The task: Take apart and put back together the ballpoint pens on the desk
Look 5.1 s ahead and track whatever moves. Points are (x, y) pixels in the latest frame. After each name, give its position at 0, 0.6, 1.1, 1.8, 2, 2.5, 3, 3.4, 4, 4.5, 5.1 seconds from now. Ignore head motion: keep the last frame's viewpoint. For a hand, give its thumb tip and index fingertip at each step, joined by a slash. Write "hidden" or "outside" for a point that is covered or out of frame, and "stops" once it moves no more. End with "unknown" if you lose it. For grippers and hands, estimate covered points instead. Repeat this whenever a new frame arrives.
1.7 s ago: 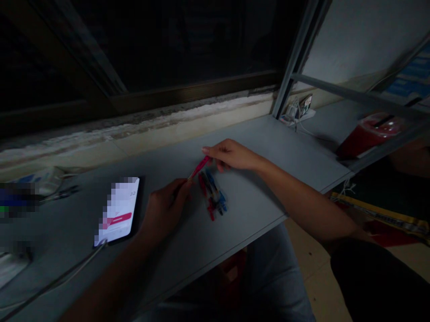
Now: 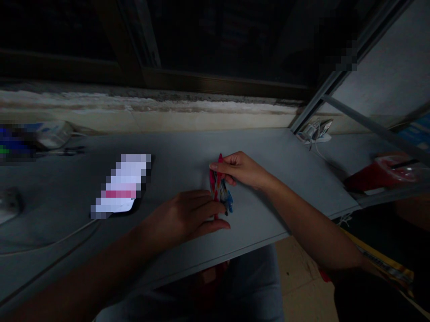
pink-red ballpoint pen: (218, 183) (220, 178) (231, 176) (244, 193) stops
blue ballpoint pen: (226, 191) (226, 191) (226, 191) (226, 191) (229, 192) (232, 175) (226, 168) (224, 170) (219, 166) (215, 168) (223, 159)
left hand: (227, 224)/(224, 216) (225, 218)/(225, 212) (225, 215)/(232, 202) (217, 198)/(221, 196) (217, 200)/(222, 196) (217, 198)/(216, 192) (206, 184)/(204, 174) (206, 183)/(202, 186) (202, 178)/(199, 184) (202, 177)/(201, 178) (204, 180)/(206, 180)
right hand: (205, 167)/(221, 179) (206, 168)/(219, 180) (215, 167)/(232, 178) (221, 182)/(231, 187) (224, 186)/(229, 191) (221, 173)/(231, 179) (215, 154)/(229, 166) (218, 149)/(239, 173) (223, 165)/(228, 159) (225, 162)/(231, 158) (236, 140)/(238, 132)

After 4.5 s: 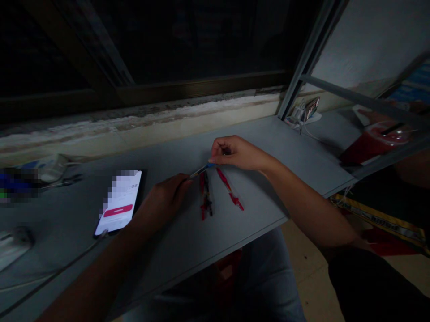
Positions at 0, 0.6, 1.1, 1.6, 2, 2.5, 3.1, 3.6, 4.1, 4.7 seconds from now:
blue ballpoint pen: (198, 172) (201, 162) (200, 163) (196, 168) (198, 171) (201, 175) (208, 183) (211, 188) stops
left hand: (191, 182)/(193, 183) (193, 185)/(197, 183) (192, 184)/(197, 184) (190, 182)/(194, 180) (193, 183)/(196, 181) (194, 187)/(197, 185) (212, 213)/(216, 207) (217, 219)/(219, 214) (216, 216)/(223, 210) (217, 217)/(224, 211)
right hand: (209, 164)/(215, 158) (213, 141)/(215, 133) (212, 146)/(213, 139) (208, 162)/(211, 155) (204, 157)/(217, 163) (201, 159)/(217, 164) (196, 166)/(214, 169) (198, 179)/(216, 181) stops

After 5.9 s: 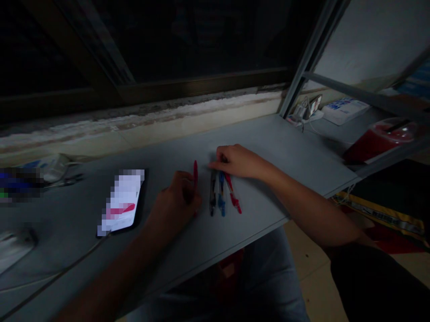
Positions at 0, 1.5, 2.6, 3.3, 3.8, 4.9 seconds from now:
pink-red ballpoint pen: (196, 182) (207, 183) (200, 179) (198, 176) (197, 176) (200, 169)
left hand: (197, 194)/(194, 182) (203, 196)/(195, 185) (200, 188)/(194, 201) (195, 183)/(195, 196) (197, 184)/(198, 192) (199, 184)/(202, 183)
right hand: (210, 167)/(220, 166) (196, 157)/(220, 177) (205, 166)/(219, 172) (208, 159)/(210, 156) (209, 161)/(213, 158) (211, 146)/(213, 143)

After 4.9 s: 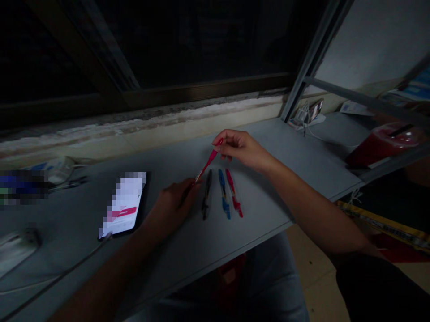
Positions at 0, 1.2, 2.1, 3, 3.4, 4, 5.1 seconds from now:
pink-red ballpoint pen: (201, 174) (199, 179) (214, 193) (215, 195) stops
black ballpoint pen: (206, 196) (206, 196) (206, 196) (206, 196) (206, 196) (210, 188) (200, 173)
left hand: (200, 188)/(203, 187) (197, 186)/(200, 187) (218, 223)/(224, 208) (219, 224)/(219, 221) (219, 223)/(220, 222) (221, 223)/(219, 222) (193, 183)/(195, 180)
right hand: (212, 150)/(215, 148) (207, 165)/(219, 171) (204, 162)/(223, 168) (205, 173)/(223, 176) (205, 176)/(222, 180) (207, 177)/(222, 182) (202, 151)/(217, 173)

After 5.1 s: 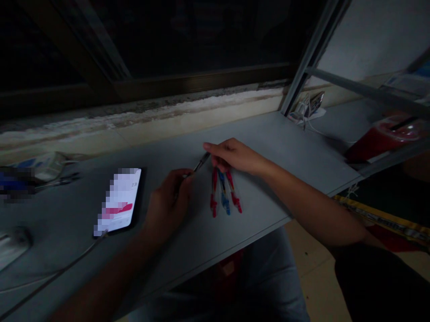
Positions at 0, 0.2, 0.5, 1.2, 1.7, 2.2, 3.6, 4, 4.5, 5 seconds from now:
black ballpoint pen: (198, 167) (202, 167) (208, 171) (201, 165) (199, 167) (199, 166) (194, 166) (193, 170) (211, 174) (209, 178)
left hand: (190, 178)/(193, 175) (191, 180)/(195, 175) (204, 191)/(199, 184) (193, 178)/(194, 187) (194, 179)/(196, 181) (194, 179)/(196, 177) (191, 174)/(191, 177) (191, 175)/(193, 180) (210, 203)/(216, 191) (208, 205)/(217, 197)
right hand: (199, 144)/(216, 168) (198, 146)/(220, 169) (196, 146)/(223, 165) (205, 155)/(216, 156) (208, 155)/(213, 151) (210, 153)/(210, 143) (207, 158)/(215, 155) (207, 161)/(219, 163) (203, 147)/(221, 154) (202, 154)/(219, 160)

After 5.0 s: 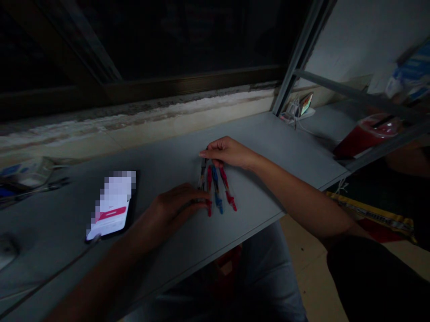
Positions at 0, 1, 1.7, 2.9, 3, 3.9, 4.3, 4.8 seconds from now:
pink-red ballpoint pen: (227, 189) (227, 189) (227, 189) (210, 182) (209, 180) (191, 169) stops
blue ballpoint pen: (217, 191) (217, 191) (217, 191) (204, 182) (204, 183) (207, 186) stops
pink-red ballpoint pen: (209, 191) (209, 191) (209, 191) (198, 179) (198, 178) (201, 188) stops
black ballpoint pen: (202, 178) (200, 168) (196, 182) (195, 176) (194, 177) (198, 191) stops
left hand: (203, 205)/(212, 197) (191, 189)/(201, 173) (198, 199)/(205, 189) (210, 207)/(211, 195) (209, 205)/(211, 194) (184, 180)/(186, 167) (183, 178)/(187, 178) (181, 176)/(184, 176)
right hand: (195, 155)/(213, 161) (200, 147)/(213, 155) (218, 168)/(234, 170) (203, 174)/(200, 161) (202, 171)/(199, 160) (192, 144)/(217, 161) (190, 157)/(213, 166) (200, 158)/(205, 155)

